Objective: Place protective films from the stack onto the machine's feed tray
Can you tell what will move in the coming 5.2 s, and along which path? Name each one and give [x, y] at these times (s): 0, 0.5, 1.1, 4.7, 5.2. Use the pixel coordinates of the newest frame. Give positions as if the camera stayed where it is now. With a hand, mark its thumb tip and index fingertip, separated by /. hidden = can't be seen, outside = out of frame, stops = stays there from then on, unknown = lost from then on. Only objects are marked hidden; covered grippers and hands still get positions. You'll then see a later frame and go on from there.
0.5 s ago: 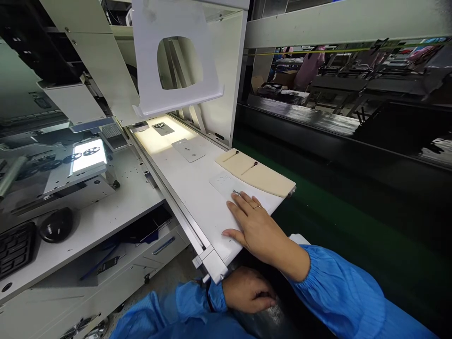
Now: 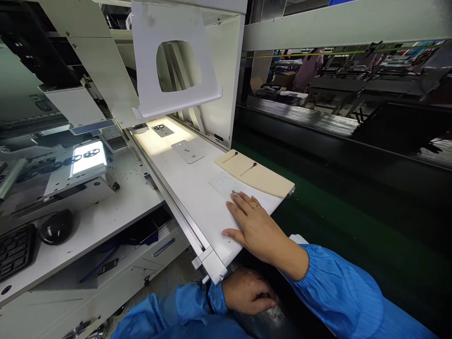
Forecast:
phone-shaped protective film with camera holes: [234, 193] [198, 171] stops
right hand: [221, 231]/[227, 202] [268, 260]/[263, 235] [324, 303]/[321, 274] unknown

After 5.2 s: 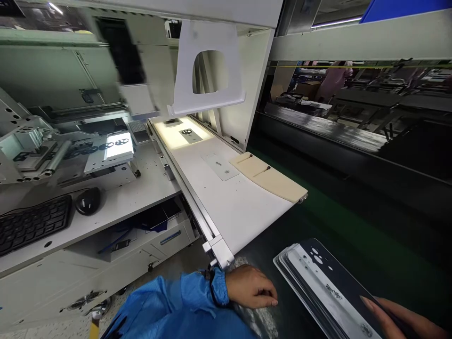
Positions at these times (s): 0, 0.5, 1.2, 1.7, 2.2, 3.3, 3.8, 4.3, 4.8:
phone-shaped protective film with camera holes: hidden [319, 251] [258, 210] [252, 204] [254, 202] [246, 193] [247, 192] [244, 189] [244, 189]

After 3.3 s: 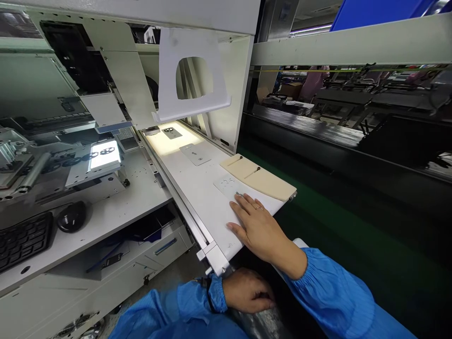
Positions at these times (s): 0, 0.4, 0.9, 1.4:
right hand: [227, 223]/[230, 202] [229, 225]/[232, 203] [308, 296]/[295, 269] unknown

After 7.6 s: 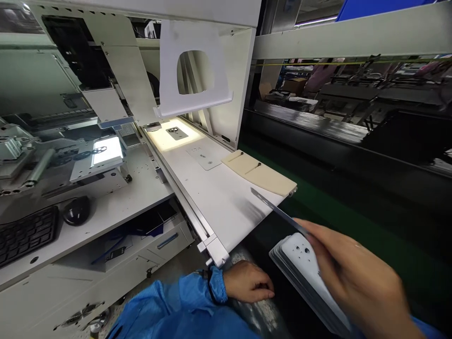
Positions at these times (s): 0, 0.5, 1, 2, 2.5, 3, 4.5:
phone-shaped protective film with camera holes: [291, 220] [248, 202] [245, 197] [241, 190] [212, 165] stops
right hand: [303, 233]/[287, 216] [247, 226]/[242, 213] [226, 233]/[235, 206] [226, 226]/[237, 201] [316, 279]/[310, 260] [317, 290]/[318, 276] [327, 295]/[321, 274]

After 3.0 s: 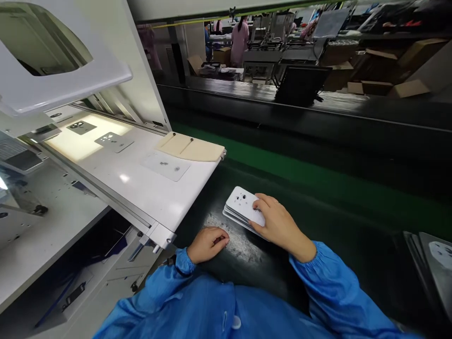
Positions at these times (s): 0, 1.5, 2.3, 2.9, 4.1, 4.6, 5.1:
phone-shaped protective film with camera holes: [250, 207] [250, 207] [250, 207] [250, 207] hidden [260, 204] [228, 193]

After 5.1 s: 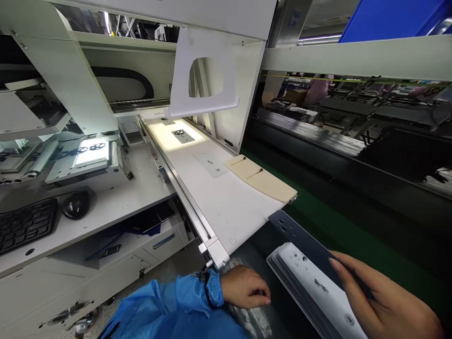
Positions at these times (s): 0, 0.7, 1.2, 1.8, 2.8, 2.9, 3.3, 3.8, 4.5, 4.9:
phone-shaped protective film with camera holes: [300, 252] [249, 199] [244, 202] [245, 194] [247, 188] stops

